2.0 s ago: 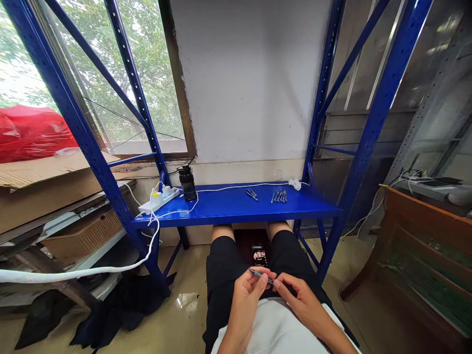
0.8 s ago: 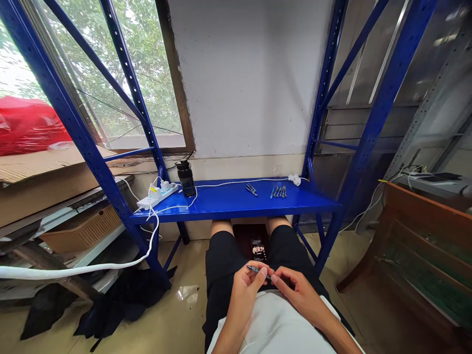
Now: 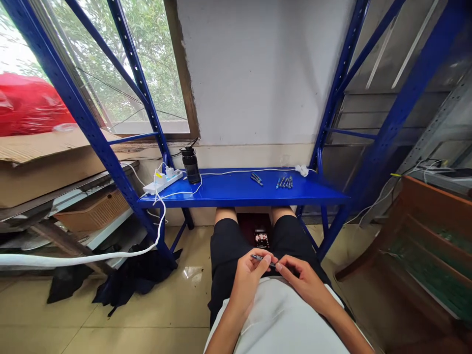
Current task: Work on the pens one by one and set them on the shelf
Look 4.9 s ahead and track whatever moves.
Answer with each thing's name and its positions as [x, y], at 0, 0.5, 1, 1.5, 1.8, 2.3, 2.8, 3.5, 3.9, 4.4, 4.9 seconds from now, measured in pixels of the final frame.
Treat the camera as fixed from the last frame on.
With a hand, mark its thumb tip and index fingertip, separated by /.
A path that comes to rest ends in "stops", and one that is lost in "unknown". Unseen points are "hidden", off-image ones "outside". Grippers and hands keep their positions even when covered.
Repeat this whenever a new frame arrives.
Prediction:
grey pen: [266, 262] [269, 261] [272, 259] [274, 261] [273, 259] [275, 258] [297, 247] [322, 208] [322, 189] [300, 184] [299, 182]
left hand: [272, 256]/[273, 258] [269, 252]/[274, 256] [274, 256]/[272, 252] [272, 256]/[269, 252] [272, 255]/[271, 251] [269, 252]/[267, 248] [286, 268]/[279, 249] [280, 261]/[282, 262] [279, 259]/[282, 261] [277, 261]/[280, 263] [277, 262]/[279, 266]
right hand: [276, 264]/[277, 275] [278, 264]/[279, 271] [279, 263]/[280, 269] [278, 266]/[282, 274] [279, 263]/[281, 275] [284, 261]/[280, 268] [311, 234]/[306, 239] [350, 193]/[347, 205] [327, 185]/[318, 192] [297, 186]/[297, 183] [264, 185]/[264, 180]

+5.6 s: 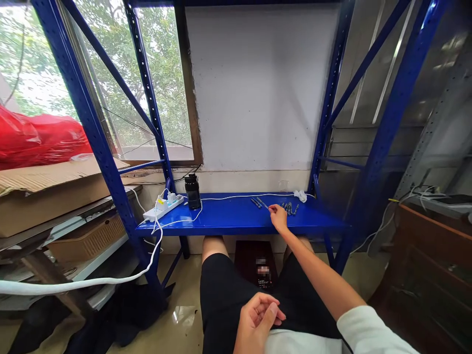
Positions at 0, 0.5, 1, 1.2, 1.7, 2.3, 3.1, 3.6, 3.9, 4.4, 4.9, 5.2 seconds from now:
grey pen: [266, 206] [287, 212] [291, 283] [291, 281] [289, 286] [285, 288] [289, 290] [285, 288] [284, 287] [273, 279] stops
left hand: [276, 304]/[279, 307] [258, 272]/[259, 271] [278, 275]/[282, 266] [287, 277]/[287, 270] [284, 277]/[285, 272] [282, 275]/[279, 277] [288, 281]/[283, 280] [285, 279]/[281, 279] [285, 279]/[281, 281] [269, 271]/[268, 270] [268, 271]/[266, 269] [264, 270]/[262, 268]
right hand: [265, 205]/[266, 207] [285, 233]/[284, 228] unknown

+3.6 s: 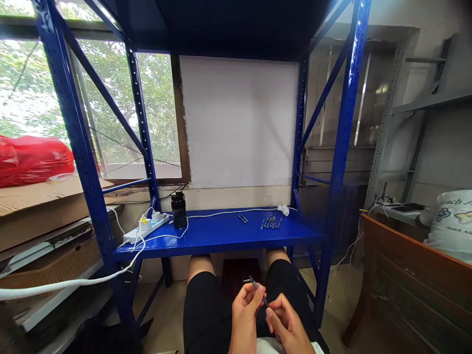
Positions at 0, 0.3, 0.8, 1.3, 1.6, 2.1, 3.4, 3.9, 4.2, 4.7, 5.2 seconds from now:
grey pen: [260, 293] [260, 293] [249, 286] [250, 287] [249, 287] [258, 289] [260, 264] [265, 261] [261, 264] [261, 272] [258, 273]
left hand: [264, 289]/[261, 290] [263, 288]/[261, 291] [250, 282]/[250, 283] [249, 282]/[248, 281] [245, 281]/[244, 281] [260, 285]/[264, 282] [260, 263]/[275, 262] [263, 258]/[275, 257] [260, 266]/[268, 268] [261, 269]/[266, 273] [258, 271]/[263, 280]
right hand: [268, 309]/[269, 317] [270, 306]/[264, 320] [268, 310]/[260, 301] [277, 311]/[267, 298] [276, 311]/[269, 297] [273, 309]/[269, 308] [253, 272]/[241, 280] unknown

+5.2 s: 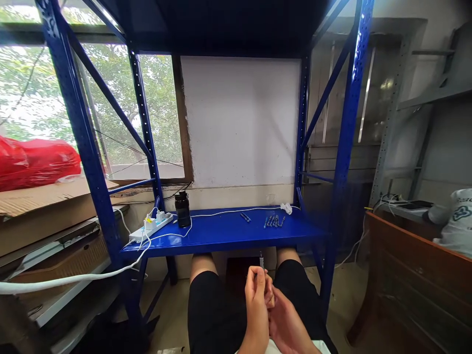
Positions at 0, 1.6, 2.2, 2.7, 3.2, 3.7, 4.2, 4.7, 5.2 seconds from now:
grey pen: [263, 271] [258, 269] [250, 267] [246, 267] [247, 268] [253, 271] [270, 273] [284, 274] [284, 273]
left hand: [263, 269]/[267, 278] [256, 267]/[260, 274] [247, 265]/[254, 269] [243, 265]/[250, 268] [246, 266]/[257, 273] [254, 266]/[262, 267] [263, 268]/[271, 274] [279, 275]/[282, 270] [273, 273]/[280, 273]
right hand: [269, 286]/[264, 292] [268, 287]/[265, 302] [262, 286]/[265, 289] unknown

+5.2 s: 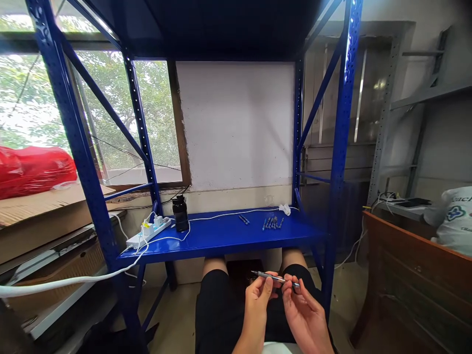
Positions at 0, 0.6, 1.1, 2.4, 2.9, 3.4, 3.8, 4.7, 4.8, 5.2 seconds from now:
grey pen: [276, 278] [274, 277] [265, 278] [278, 223] stops
grey pen: [245, 218] [245, 218] [245, 218] [245, 218] [245, 218] [245, 223] [244, 225] [247, 256] [248, 258] [244, 261]
left hand: [271, 277]/[278, 276] [267, 274]/[275, 274] [265, 274]/[271, 273] [257, 272]/[266, 274] [252, 278]/[264, 287] [242, 277]/[255, 285] [236, 275]/[246, 280] [246, 252]/[250, 248] [246, 254]/[250, 251] [247, 259]/[245, 257]
right hand: [296, 284]/[294, 278] [297, 288]/[292, 276] [277, 287]/[277, 285] [275, 229]/[277, 223] [243, 228]/[243, 223] [245, 230]/[247, 227] [250, 228]/[247, 228] [254, 258]/[253, 276] [253, 260]/[253, 278] [250, 268]/[249, 275]

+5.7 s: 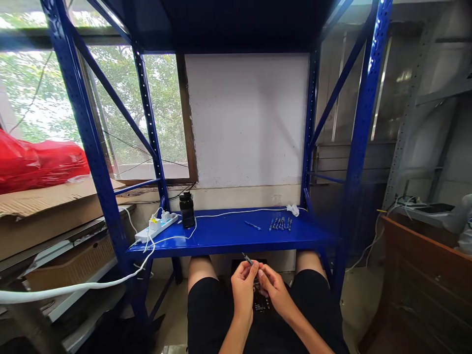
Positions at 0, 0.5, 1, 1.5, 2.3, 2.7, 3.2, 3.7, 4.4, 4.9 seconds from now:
grey pen: [253, 266] [253, 268] [257, 287] [254, 290] [259, 291] [263, 288] [262, 291] [265, 293] [257, 290] [253, 289]
left hand: [258, 263]/[258, 264] [255, 268]/[254, 266] [259, 289]/[258, 282] [257, 289]/[253, 281] [263, 289]/[261, 291] [255, 284]/[256, 276] [253, 286]/[254, 277] [256, 287]/[256, 280] [253, 286]/[254, 285] [242, 282]/[244, 277]
right hand: [260, 271]/[255, 275] [258, 279]/[256, 288] [262, 302]/[258, 313] [263, 302]/[256, 308] [267, 301]/[260, 301] [267, 301]/[258, 290] [266, 299]/[256, 289] [269, 301]/[258, 293] [267, 301]/[258, 295] [272, 296]/[263, 292]

